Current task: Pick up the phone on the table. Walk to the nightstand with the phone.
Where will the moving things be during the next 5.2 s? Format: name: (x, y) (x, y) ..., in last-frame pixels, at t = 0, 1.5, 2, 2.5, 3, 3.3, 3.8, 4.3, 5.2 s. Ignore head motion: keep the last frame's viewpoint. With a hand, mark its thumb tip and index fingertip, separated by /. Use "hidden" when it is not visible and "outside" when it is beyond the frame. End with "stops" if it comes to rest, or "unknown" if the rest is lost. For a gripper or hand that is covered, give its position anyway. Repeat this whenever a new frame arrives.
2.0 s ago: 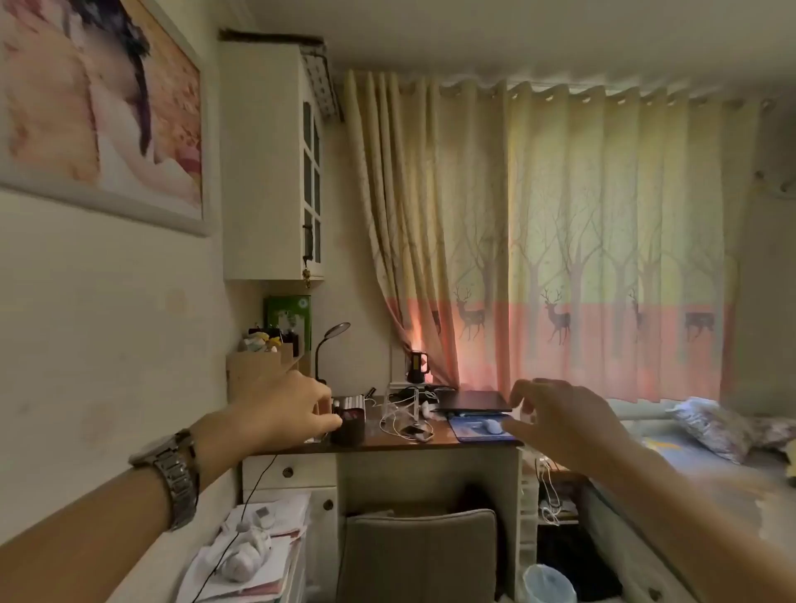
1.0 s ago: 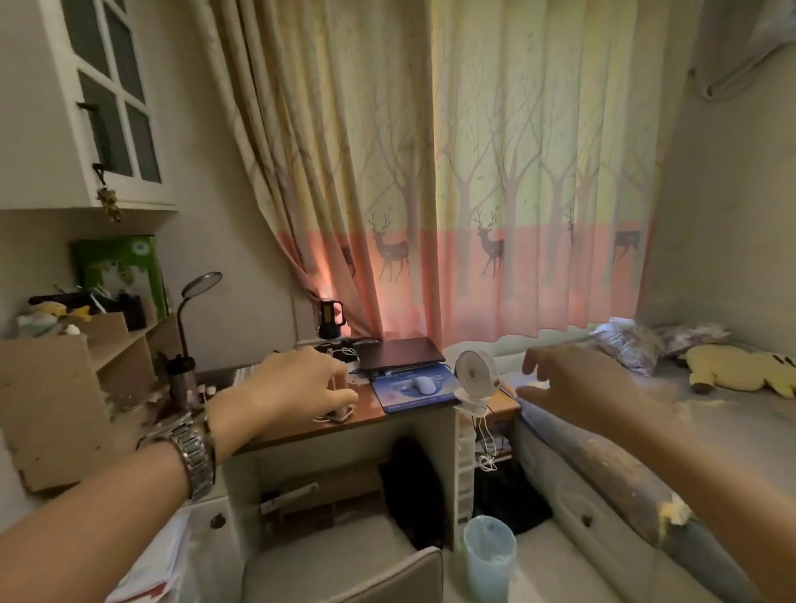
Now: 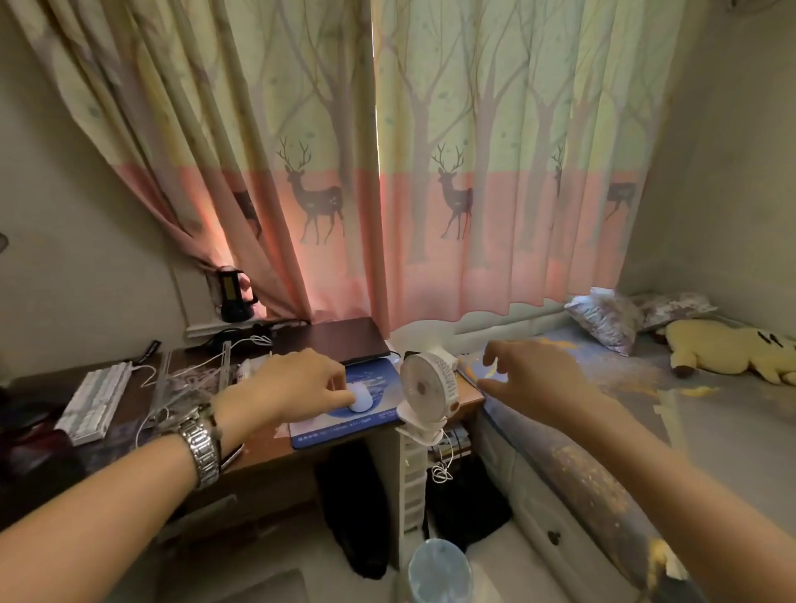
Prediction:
black-screen smartphone: (214, 448) (214, 448) (214, 448) (210, 448) (210, 454) (212, 452) (227, 437) (250, 419) (269, 412)
white charging cable: (163, 452) (163, 452) (163, 452) (163, 452) (165, 457) (168, 460) (180, 458) (192, 453) (210, 458)
left hand: (360, 395)/(342, 394) (207, 402)/(195, 416) (199, 422)/(194, 433) (181, 454)/(175, 439) (176, 461)/(169, 448) (178, 462)/(173, 449) (191, 463)/(186, 458) (200, 449)/(192, 458) (222, 452)/(219, 454)
right hand: (475, 369)/(483, 353) (254, 362)/(254, 355) (231, 396)/(224, 387) (209, 448)/(207, 421) (198, 465)/(208, 426) (200, 462)/(214, 424) (218, 444)/(225, 411) (240, 426)/(249, 394) (263, 418)/(269, 387)

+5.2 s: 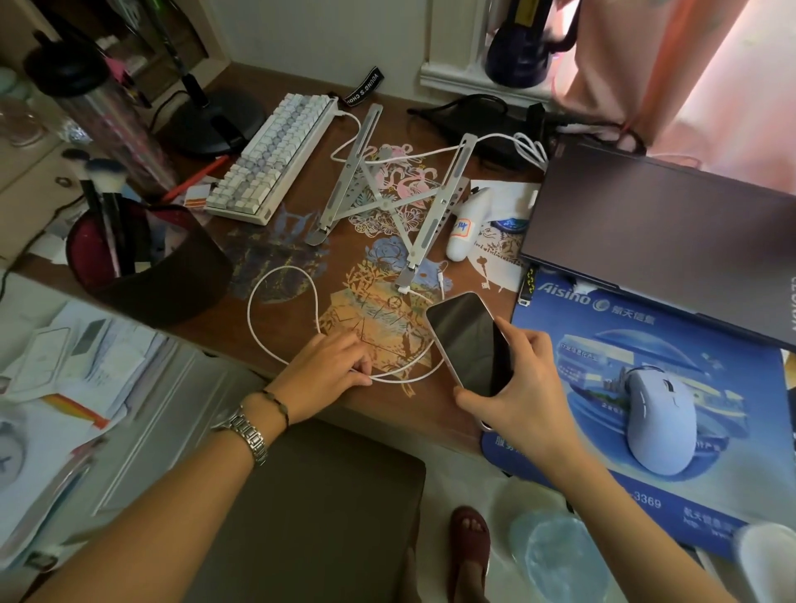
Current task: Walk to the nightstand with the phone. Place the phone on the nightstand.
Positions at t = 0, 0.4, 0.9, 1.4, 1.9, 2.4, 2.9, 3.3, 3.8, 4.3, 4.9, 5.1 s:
black-screen smartphone: (471, 349) (463, 348) (492, 330) (571, 295) (730, 431) outside hidden outside outside outside outside outside
white charging cable: (354, 372) (356, 360) (376, 340) (443, 329) (557, 522) hidden hidden hidden outside outside outside outside
left hand: (374, 374)/(370, 369) (369, 354)/(365, 357) (398, 340)/(405, 335) (442, 321)/(449, 314) (537, 486)/(550, 476) outside unknown
right hand: (454, 386)/(495, 313) (441, 385)/(484, 314) (473, 372)/(517, 290) (550, 350)/(601, 251) (699, 529)/outside outside unknown

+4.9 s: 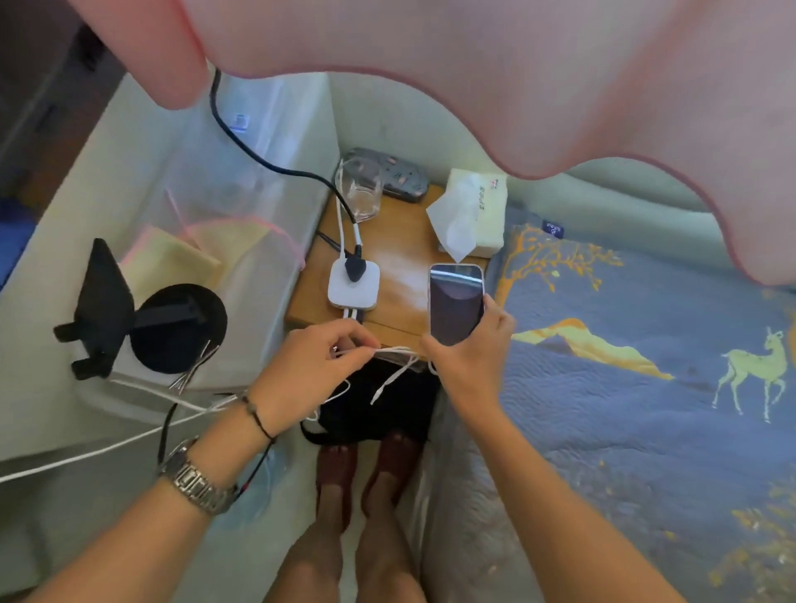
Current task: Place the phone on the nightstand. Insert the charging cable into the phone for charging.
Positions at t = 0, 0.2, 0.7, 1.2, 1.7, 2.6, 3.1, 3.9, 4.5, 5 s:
white charging cable: (383, 351) (382, 347) (392, 341) (388, 348) (383, 360) (404, 340) (389, 297) (405, 302) (431, 343) (415, 337)
left hand: (375, 349)/(380, 351) (374, 344)/(380, 345) (385, 338)/(391, 341) (380, 346)/(388, 348) (372, 359)/(380, 359) (380, 341)/(395, 341) (377, 292)/(383, 290) (417, 294)/(402, 284) (433, 270)/(423, 261) (509, 303)/(507, 310)
right hand: (425, 333)/(477, 295) (414, 321)/(463, 289) (421, 313)/(467, 287) (419, 316)/(467, 294) (441, 329)/(461, 313) (429, 390)/(436, 379) (497, 351)/(504, 347) (530, 320)/(538, 313) (528, 309)/(537, 305) (521, 309)/(528, 303)

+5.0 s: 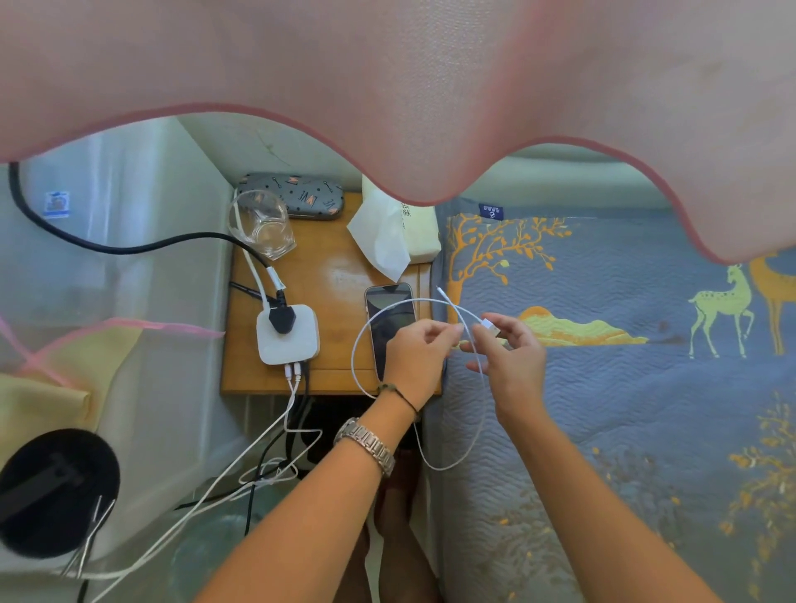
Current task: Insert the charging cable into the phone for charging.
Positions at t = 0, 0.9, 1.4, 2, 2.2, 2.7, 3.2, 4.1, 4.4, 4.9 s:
white charging cable: (367, 388) (360, 387) (362, 384) (364, 371) (352, 401) (349, 472) (367, 427) (370, 435) stops
left hand: (459, 323)/(461, 330) (473, 332)/(470, 336) (463, 316)/(460, 319) (388, 357)/(385, 363) (311, 381)/(310, 387) (272, 359)/(267, 355) (274, 351)/(263, 338) (288, 345)/(270, 329) stops
right hand: (475, 326)/(481, 316) (460, 271)/(463, 259) (464, 278)/(467, 266) (458, 275)/(458, 271) (427, 289)/(418, 290) (327, 382)/(327, 371) (280, 395)/(284, 388) (291, 381)/(294, 373) stops

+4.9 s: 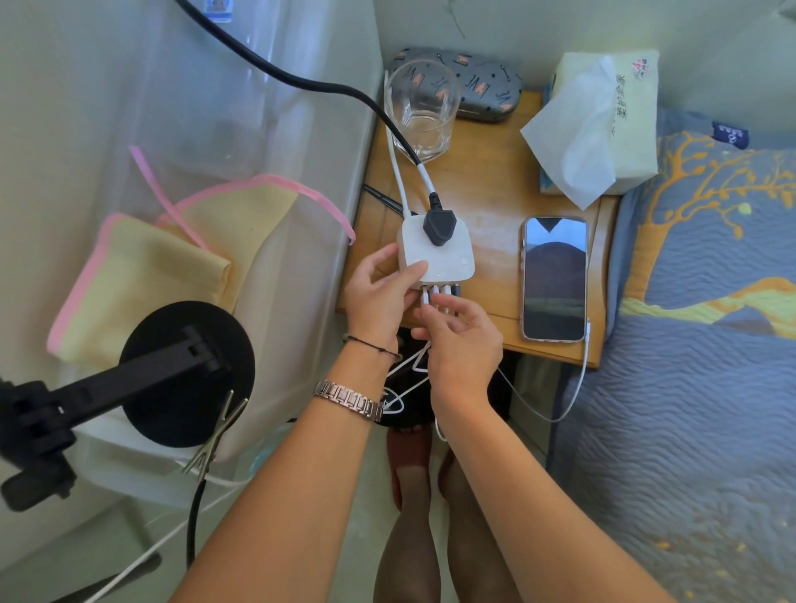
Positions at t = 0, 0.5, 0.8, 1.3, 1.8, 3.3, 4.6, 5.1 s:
white charging cable: (519, 398) (518, 396) (518, 395) (514, 394) (513, 393) (517, 399) (549, 398) (561, 397)
left hand: (426, 266)/(403, 243) (424, 265)/(404, 243) (424, 266)/(406, 245) (427, 267)/(408, 246) (427, 268)/(408, 244) (411, 272)/(393, 246) (555, 292)/(557, 241) (567, 282)/(561, 210)
right hand: (425, 306)/(432, 297) (425, 299)/(441, 295) (424, 298)/(441, 295) (427, 299)/(441, 295) (425, 296)/(439, 287) (423, 326)/(429, 319) (598, 337)/(601, 338) (595, 347)/(593, 353)

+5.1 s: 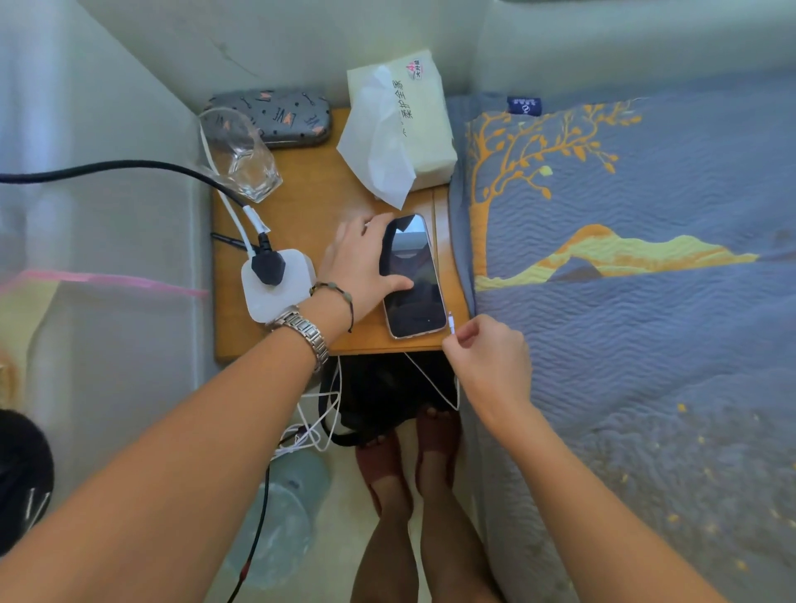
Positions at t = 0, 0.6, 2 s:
white charging cable: (435, 385) (421, 373) (419, 360)
left hand: (415, 277)/(392, 211) (409, 291)/(388, 222) (410, 292)/(389, 221)
right hand: (454, 331)/(456, 336) (433, 368)/(432, 369) (425, 348)/(423, 352)

